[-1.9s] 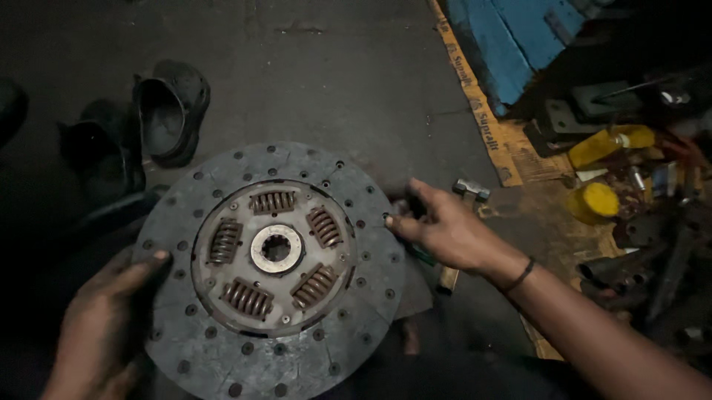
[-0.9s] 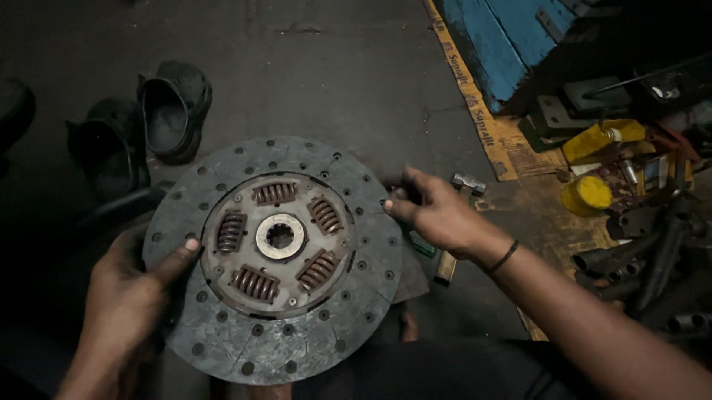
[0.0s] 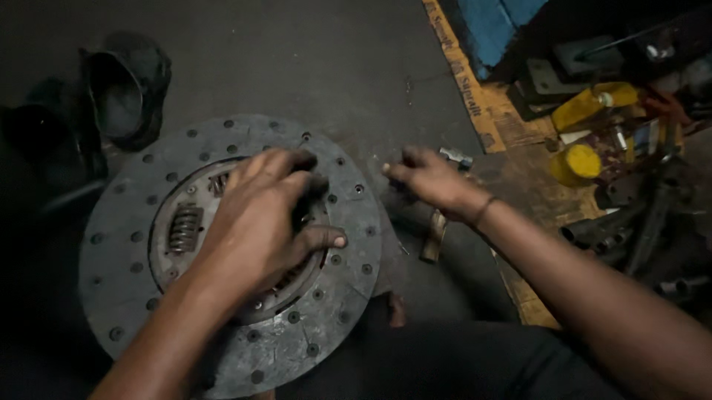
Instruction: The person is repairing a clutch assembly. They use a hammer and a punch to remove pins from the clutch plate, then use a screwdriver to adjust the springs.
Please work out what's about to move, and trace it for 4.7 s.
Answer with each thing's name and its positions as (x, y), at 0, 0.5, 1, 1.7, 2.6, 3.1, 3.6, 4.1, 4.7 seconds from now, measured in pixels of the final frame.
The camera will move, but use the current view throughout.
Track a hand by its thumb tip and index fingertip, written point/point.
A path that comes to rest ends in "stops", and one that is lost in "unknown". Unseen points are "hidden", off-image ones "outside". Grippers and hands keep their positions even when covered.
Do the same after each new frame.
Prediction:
hammer with wooden handle: (442, 208) (442, 208) (442, 208) (442, 208) (443, 195) (460, 120) (461, 27) (439, 150) (407, 151)
short steel punch: hidden hidden (380, 170) (349, 152) (323, 171) (332, 169) (336, 167) hidden hidden
left hand: (335, 245)/(315, 179) (342, 246)/(325, 177) (334, 232)/(328, 176) (334, 181)/(334, 141) (336, 189)/(319, 179) (341, 186)/(329, 159) (344, 182)/(333, 168) (341, 180)/(330, 170) (341, 171)/(326, 161)
right hand: (388, 169)/(404, 155) (381, 226)/(379, 228) (381, 164)/(381, 157) (349, 178)/(352, 160) (425, 205)/(454, 181) (448, 126)/(448, 126) (441, 89)/(409, 15) (414, 154)/(417, 119) (396, 161)/(407, 129)

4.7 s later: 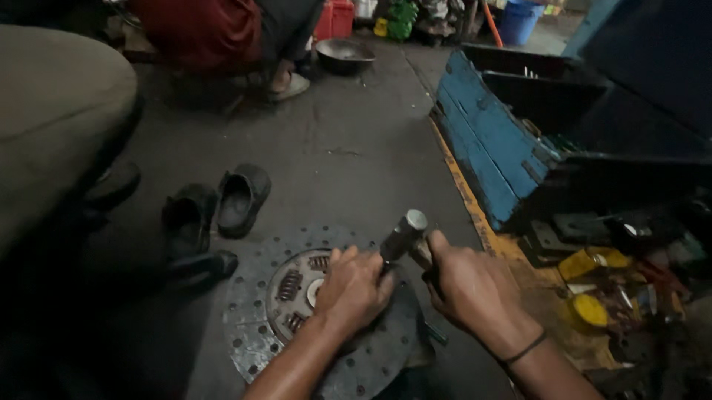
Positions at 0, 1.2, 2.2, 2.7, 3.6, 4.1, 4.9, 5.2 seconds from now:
hammer with wooden handle: (443, 267) (467, 257) (478, 244) (463, 260) (493, 269) (482, 267) (476, 247) (474, 238)
short steel punch: hidden (377, 267) (375, 258) (391, 268) (399, 280) (398, 277) stops
left hand: (393, 277)/(383, 268) (391, 278)/(374, 277) (388, 270)/(365, 279) (398, 283)/(384, 286) (401, 287)/(390, 280) (395, 283)/(392, 274) (402, 284)/(385, 282) (402, 286)/(390, 283)
right hand: (433, 275)/(443, 254) (444, 268)/(456, 239) (452, 263)/(466, 228) (437, 275)/(454, 249) (487, 274)/(478, 262) (472, 263)/(467, 256) (514, 154)/(502, 120) (472, 239)/(461, 216)

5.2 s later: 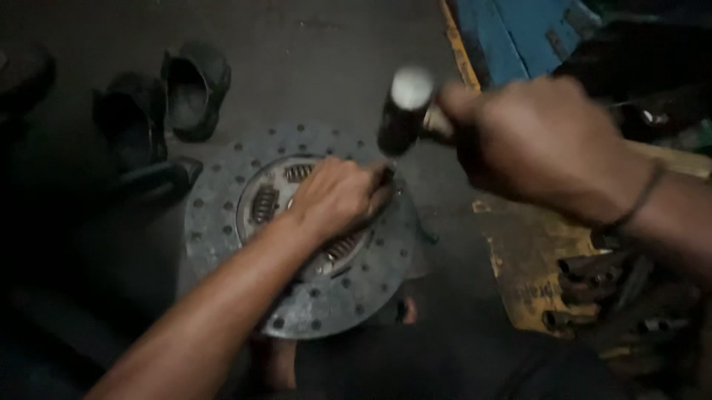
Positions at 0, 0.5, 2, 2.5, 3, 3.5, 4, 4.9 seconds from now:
hammer with wooden handle: (484, 131) (500, 136) (468, 162) (469, 154) (471, 158) (472, 152) (471, 148) (486, 93)
right hand: (483, 132)/(471, 102) (496, 159)/(482, 129) (460, 168)/(456, 144) (453, 147)/(446, 124) (458, 157)/(445, 140) (461, 147)/(448, 134) (461, 146)/(449, 128) (450, 100)/(433, 90)

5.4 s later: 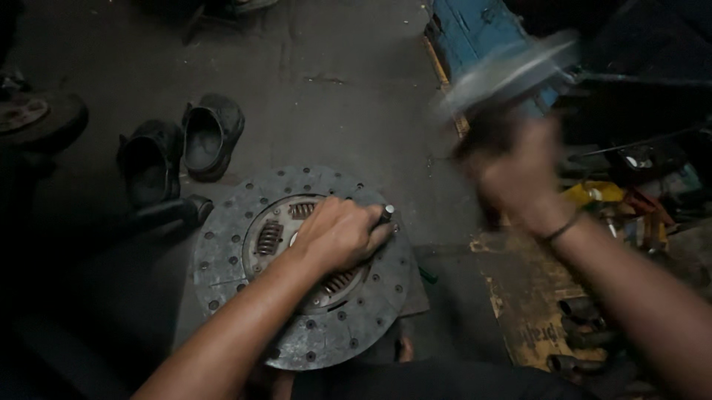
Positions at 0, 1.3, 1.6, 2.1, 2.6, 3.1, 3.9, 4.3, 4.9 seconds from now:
round clutch disc with springs: (303, 256) (303, 256) (303, 256) (303, 256) (303, 256) (301, 253) (308, 248) (273, 232) (275, 220)
hammer with wooden handle: (497, 120) (486, 156) (451, 198) (452, 183) (460, 226) (447, 269) (431, 297) stops
short steel punch: (385, 216) (384, 215) (385, 215) (385, 214) (377, 216) (377, 216) (382, 217) (360, 213) (316, 219)
left hand: (389, 231)/(373, 225) (386, 231)/(374, 223) (385, 232)/(371, 225) (389, 233)/(375, 226) (340, 205)/(343, 176) (315, 196)/(260, 174) (229, 247)/(229, 243) (171, 234)/(184, 235) (241, 262)/(232, 237)
right hand: (466, 143)/(454, 124) (467, 166)/(456, 154) (447, 194)/(416, 170) (445, 183)/(431, 155) (435, 229)/(442, 213) (432, 262)/(436, 257) (407, 209)/(417, 216) (426, 204)/(411, 228) (396, 200)/(383, 222)

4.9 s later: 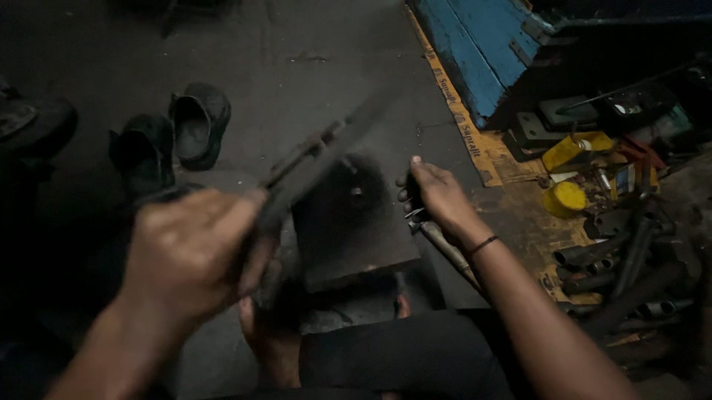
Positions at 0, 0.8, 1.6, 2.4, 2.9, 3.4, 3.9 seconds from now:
round clutch disc with springs: (300, 178) (330, 197) (254, 202) (293, 158) (361, 168) (335, 227) (339, 211)
short steel punch: (347, 164) hidden (324, 179) (395, 149) hidden hidden hidden
left hand: (272, 223)/(260, 197) (314, 266)/(303, 237) (211, 229)/(205, 227) (260, 217)/(222, 180) (268, 245)/(244, 204) (259, 190)/(260, 201) (296, 177)/(277, 194)
right hand: (412, 157)/(401, 182) (383, 218)/(392, 183) (416, 196)/(411, 190) (463, 131)/(423, 153) (483, 197)/(441, 169) (396, 302)/(399, 269) (390, 290)/(394, 267)

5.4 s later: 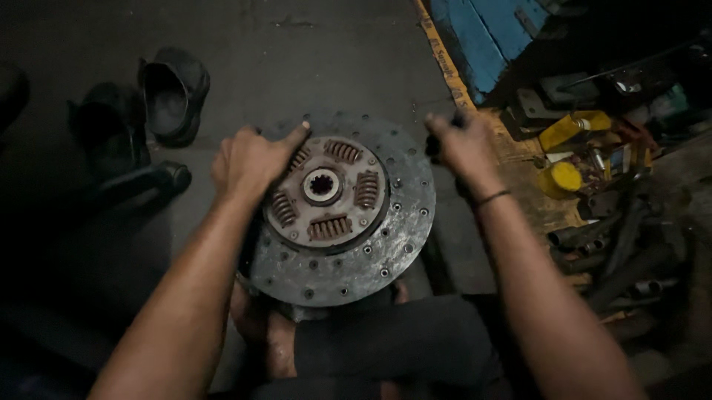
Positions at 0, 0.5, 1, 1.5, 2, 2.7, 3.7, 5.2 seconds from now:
round clutch disc with springs: (325, 194) (326, 196) (327, 196) (330, 195) (332, 195) (329, 198) (329, 197) (310, 198)
hammer with wooden handle: (434, 256) (434, 256) (433, 249) (472, 202) (476, 53) (485, 132) (491, 122) (477, 157)
left hand: (305, 130)/(256, 145) (302, 132)/(260, 150) (300, 129)/(255, 148) (304, 125)/(262, 153) (298, 123)/(265, 154) (304, 122)/(261, 151) (304, 120)/(261, 151) (282, 120)/(239, 157)
right hand: (427, 122)/(437, 130) (400, 195)/(409, 171) (399, 210)/(403, 215) (434, 183)/(436, 188) (469, 88)/(440, 56) (459, 160)/(434, 128) (471, 145)/(448, 120) (453, 159)/(469, 145)

